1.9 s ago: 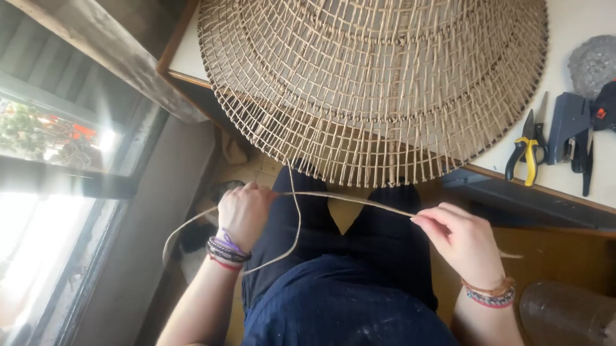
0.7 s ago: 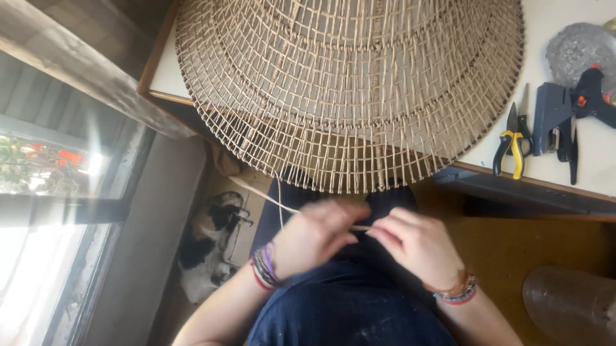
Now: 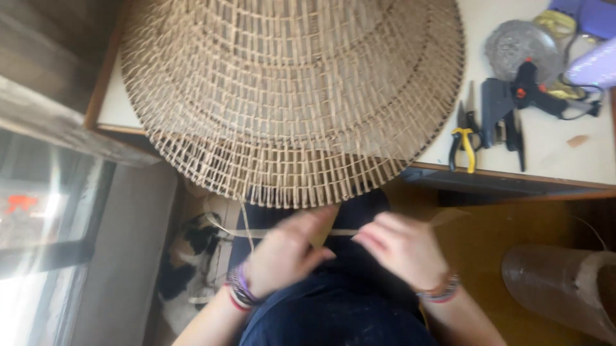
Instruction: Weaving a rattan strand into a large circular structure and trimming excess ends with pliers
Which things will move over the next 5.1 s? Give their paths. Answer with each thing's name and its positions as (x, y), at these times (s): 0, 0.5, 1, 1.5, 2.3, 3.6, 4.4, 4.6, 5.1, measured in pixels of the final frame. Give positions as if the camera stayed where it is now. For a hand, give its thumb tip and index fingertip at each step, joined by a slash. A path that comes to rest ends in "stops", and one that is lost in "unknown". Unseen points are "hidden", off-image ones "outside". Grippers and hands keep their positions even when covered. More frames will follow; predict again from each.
yellow and black pliers: (463, 135) (463, 135) (455, 138) (321, 207) (241, 234) (281, 231) (347, 246) (335, 244) (304, 232)
long rattan strand: (339, 233) (362, 213) (261, 268) (229, 257) (198, 252) (233, 263) (204, 202) (195, 208) (186, 205)
left hand: (329, 256)/(334, 209) (339, 222)/(346, 215) (284, 206)/(292, 199) (202, 202)/(200, 203) (205, 196)/(205, 197) (253, 210)/(243, 210) (254, 227)/(251, 219) (287, 231)/(288, 223) (273, 214)/(264, 216)
right hand: (360, 236)/(366, 236) (383, 211)/(384, 206) (445, 154)/(475, 140) (336, 242)/(319, 226) (259, 264)/(248, 257) (303, 255)/(297, 257) (367, 261)/(365, 250) (351, 263)/(345, 256) (329, 252)/(310, 251)

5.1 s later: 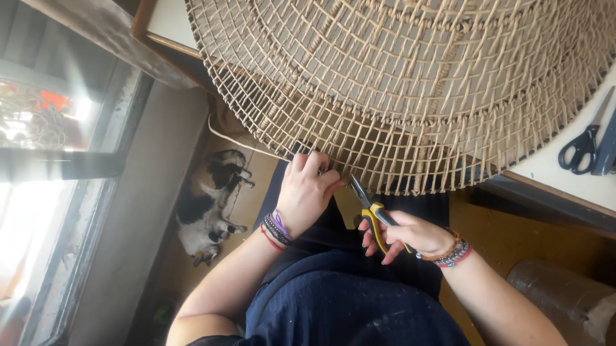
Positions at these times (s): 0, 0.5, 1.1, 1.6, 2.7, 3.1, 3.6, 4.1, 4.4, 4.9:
yellow and black pliers: (372, 211) (384, 206) (408, 233) (406, 228) (396, 212) (452, 244) (384, 222) (335, 210) (354, 210) (368, 223)
long rattan strand: (250, 147) (255, 140) (260, 151) (258, 148) (264, 146) (251, 147) (237, 154) (233, 154) (242, 154) (236, 160)
left hand: (343, 182)/(332, 182) (304, 161)/(319, 155) (366, 203)/(363, 203) (368, 211)/(369, 211) (315, 166)/(331, 161) (284, 167)/(300, 163) (331, 221)/(331, 184) (309, 175)/(298, 177) (316, 195)/(297, 176) (335, 189)/(326, 188)
right hand: (390, 239)/(364, 231) (390, 231)/(399, 215) (410, 254)/(402, 246) (412, 253)/(400, 254) (400, 236)/(407, 220) (456, 257)/(461, 251) (391, 240)/(387, 230) (356, 240)/(337, 235) (364, 238)/(374, 225) (381, 250)/(371, 244)

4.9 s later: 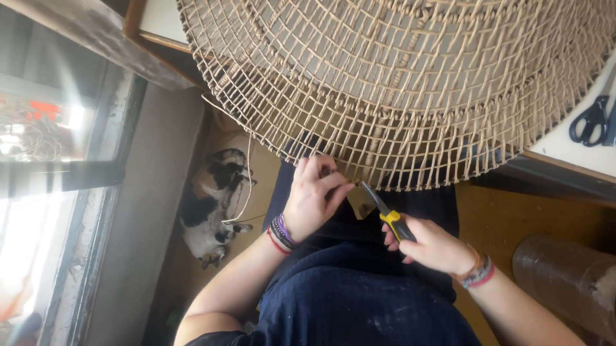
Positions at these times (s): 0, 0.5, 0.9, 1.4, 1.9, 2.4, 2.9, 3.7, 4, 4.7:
yellow and black pliers: (391, 218) (382, 209) (387, 201) (468, 228) (558, 160) (591, 103) (614, 98) stops
long rattan strand: (249, 163) (248, 165) (252, 166) (251, 164) (396, 189) (396, 189) (381, 183) (238, 123) (411, 190) (229, 122)
left hand: (354, 186)/(345, 185) (352, 179)/(340, 180) (292, 172)/(286, 166) (289, 156)/(301, 149) (278, 155)/(295, 143) (281, 157)/(294, 145) (289, 152)/(299, 145) (303, 153)/(300, 150) (300, 153)/(296, 145) (299, 156)/(294, 149)
right hand: (403, 244)/(391, 238) (406, 236)/(379, 235) (398, 223)/(394, 222) (482, 237)/(486, 244) (528, 179)/(536, 185) (548, 130)/(599, 120) (386, 185)/(396, 183) (361, 180)/(374, 182) (469, 218)/(482, 223) (396, 200)/(409, 187)

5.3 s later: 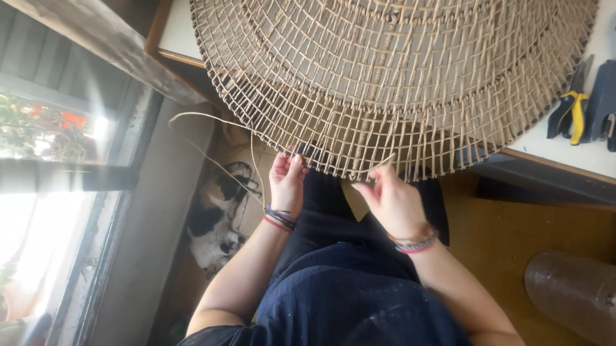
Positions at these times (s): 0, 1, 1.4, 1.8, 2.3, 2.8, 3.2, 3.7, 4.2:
long rattan strand: (226, 121) (200, 115) (191, 132) (175, 135) (174, 134) (177, 137) (186, 130) (202, 143) (388, 191)
left hand: (297, 156)/(293, 151) (296, 162)/(288, 159) (297, 162)/(293, 155) (298, 161)/(292, 155) (298, 157)/(292, 151) (298, 158)/(292, 153) (298, 157)/(293, 153) (297, 158)/(292, 154) (270, 164)/(264, 148)
right hand: (358, 185)/(372, 177) (423, 205)/(433, 192) (433, 212)/(447, 222) (375, 191)/(390, 198) (356, 185)/(366, 189) (354, 178)/(366, 184) (366, 192)/(376, 186) (374, 193)/(382, 187) (409, 210)/(415, 204)

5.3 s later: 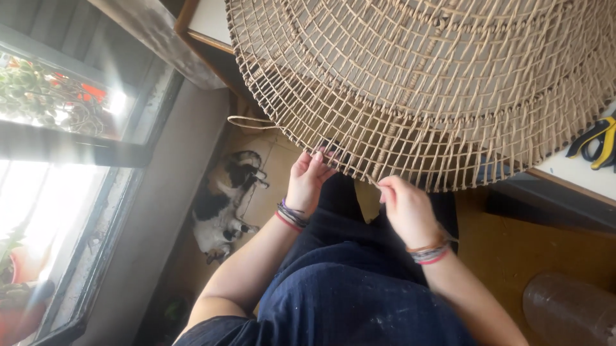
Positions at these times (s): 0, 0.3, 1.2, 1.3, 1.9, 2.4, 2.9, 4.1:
long rattan strand: (373, 181) (431, 200) (394, 184) (397, 183) (394, 187) (395, 186) (403, 191) (318, 189)
large circular woven rattan structure: (424, 77) (424, 77) (424, 77) (424, 77) (424, 77) (418, 79) (413, 79) (419, 50)
left hand: (319, 153)/(323, 148) (311, 156)/(316, 154) (274, 110)/(282, 114) (270, 111)/(283, 113) (313, 141)/(311, 139) (346, 157)/(337, 154) (287, 156)/(308, 165) (429, 242)/(436, 235)
right hand: (383, 188)/(380, 184) (464, 221)/(469, 232) (400, 182)/(430, 201) (405, 180)/(430, 201) (402, 190)/(424, 203) (404, 189)/(427, 203) (412, 193)/(413, 189) (438, 240)/(440, 239)

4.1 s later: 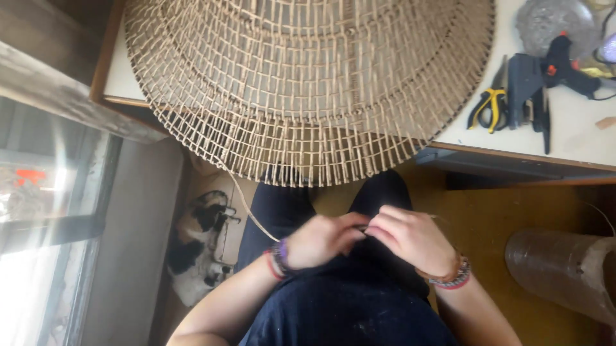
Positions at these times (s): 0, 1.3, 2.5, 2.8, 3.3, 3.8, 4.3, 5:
yellow and black pliers: (493, 96) (493, 96) (493, 96) (493, 96) (490, 108) (426, 165) (269, 218) (218, 212)
long rattan strand: (250, 213) (343, 213) (381, 213) (398, 192) (401, 188) (334, 191) (215, 219) (187, 217)
left hand: (359, 235)/(367, 227) (273, 218)/(279, 212) (350, 229)/(359, 211) (369, 208)/(373, 208) (372, 194)/(387, 194) (317, 193)/(327, 190) (173, 189)/(170, 188) (177, 168)/(183, 168)
right hand: (373, 231)/(375, 229) (415, 227)/(418, 223) (413, 210)/(419, 211) (435, 183)/(439, 185) (493, 126)/(505, 116) (427, 176)/(404, 158) (276, 245)/(266, 236) (233, 238)/(220, 235)

